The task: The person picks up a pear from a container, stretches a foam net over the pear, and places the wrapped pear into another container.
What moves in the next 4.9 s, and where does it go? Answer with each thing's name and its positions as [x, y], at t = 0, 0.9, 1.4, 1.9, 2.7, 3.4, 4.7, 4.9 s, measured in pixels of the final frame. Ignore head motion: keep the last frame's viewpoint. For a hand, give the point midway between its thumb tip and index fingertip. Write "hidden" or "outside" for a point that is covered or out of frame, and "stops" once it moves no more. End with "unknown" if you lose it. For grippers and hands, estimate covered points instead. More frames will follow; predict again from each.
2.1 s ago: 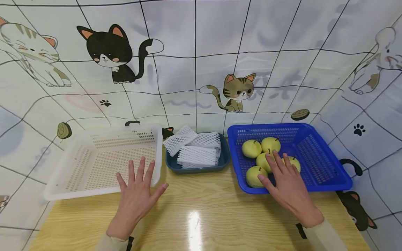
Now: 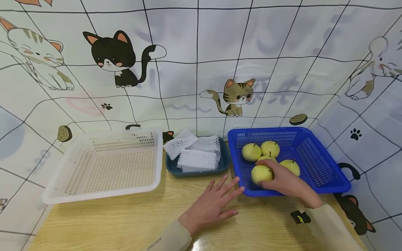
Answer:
yellow pear: [262, 175] [229, 186] [207, 197] [201, 200] [195, 199] stops
white foam net sleeve: [197, 160] [197, 160] [197, 160] [197, 160] [197, 160] [193, 159] [201, 170] [202, 174]
left hand: [243, 200] [196, 183] [186, 187] [191, 194] [192, 193] [185, 181] [190, 173] [193, 176]
right hand: [260, 173] [230, 183] [208, 195] [200, 197] [204, 188] [202, 162] [215, 176] [215, 178]

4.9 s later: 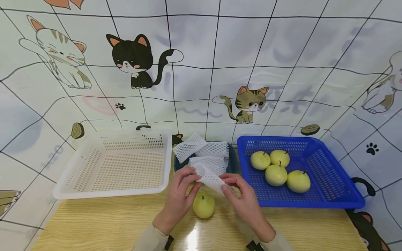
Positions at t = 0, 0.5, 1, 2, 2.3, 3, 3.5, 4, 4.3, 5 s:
white foam net sleeve: [212, 180] [214, 191] [221, 201] [204, 213] [203, 214] [212, 195] [211, 199] [203, 200] stops
left hand: [203, 181] [202, 182] [205, 191] [209, 190] [204, 187] [197, 175] [203, 184] [195, 188] stops
right hand: [224, 185] [228, 191] [226, 181] [216, 194] [224, 197] [226, 182] [217, 187] [212, 191] [212, 190] [216, 192]

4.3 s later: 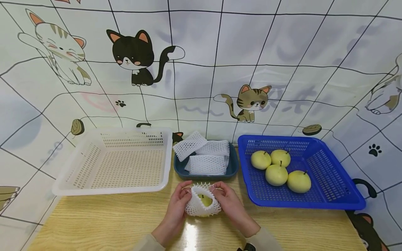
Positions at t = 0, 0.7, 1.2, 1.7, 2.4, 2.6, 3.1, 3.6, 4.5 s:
yellow pear: [204, 204] [204, 204] [206, 202] [206, 197] stops
left hand: [194, 189] [194, 188] [194, 190] [196, 191] [198, 197] [197, 198] [197, 197] [207, 193] [208, 198]
right hand: [212, 189] [216, 191] [219, 191] [220, 187] [218, 190] [219, 193] [222, 196] [215, 194] [212, 199]

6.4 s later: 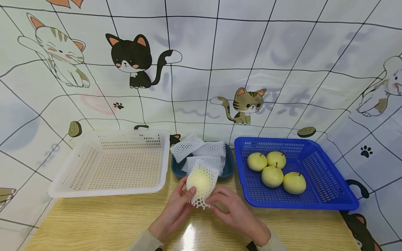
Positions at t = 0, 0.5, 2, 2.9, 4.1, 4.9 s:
yellow pear: [200, 182] [202, 183] [208, 179] [208, 178] [202, 186] [175, 177]
white foam net sleeve: [202, 183] [202, 181] [209, 179] [208, 178] [202, 186] [175, 177]
left hand: [197, 181] [199, 181] [204, 186] [199, 191] [197, 177] [177, 173]
right hand: [211, 206] [219, 173] [216, 175] [215, 173] [208, 186] [200, 172]

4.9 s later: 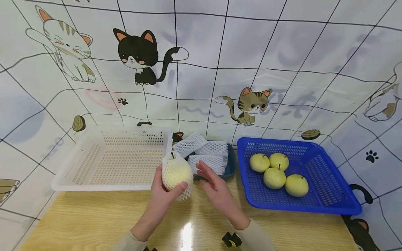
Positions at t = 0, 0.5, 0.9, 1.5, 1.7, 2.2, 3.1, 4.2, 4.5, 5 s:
yellow pear: [177, 175] [150, 148] [148, 143] [146, 151] [147, 153] [151, 155] [147, 157] stops
white foam net sleeve: [177, 175] [150, 147] [148, 145] [146, 152] [147, 154] [152, 155] [148, 158] stops
left hand: [180, 171] [151, 143] [151, 142] [151, 149] [153, 151] [159, 156] [156, 153] [148, 134] [161, 131] [193, 152]
right hand: [202, 171] [167, 187] [165, 192] [163, 196] [164, 196] [163, 196] [163, 196] [184, 182] [199, 179] [236, 176]

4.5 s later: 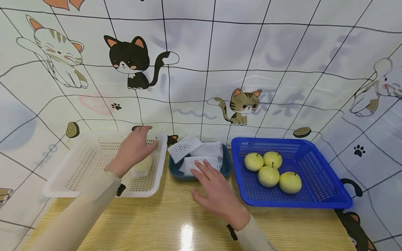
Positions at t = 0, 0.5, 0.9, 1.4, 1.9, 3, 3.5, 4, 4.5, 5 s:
yellow pear: [290, 183] [290, 183] [290, 183] [290, 183] [290, 183] [291, 178] [290, 176] [280, 173] [255, 178] [220, 193]
left hand: [155, 134] [186, 153] [226, 189] [249, 209] [252, 213] unknown
right hand: [194, 180] [230, 175] [264, 166] [297, 163] [296, 169] [289, 175] [290, 171] [280, 167] [255, 172] [220, 189]

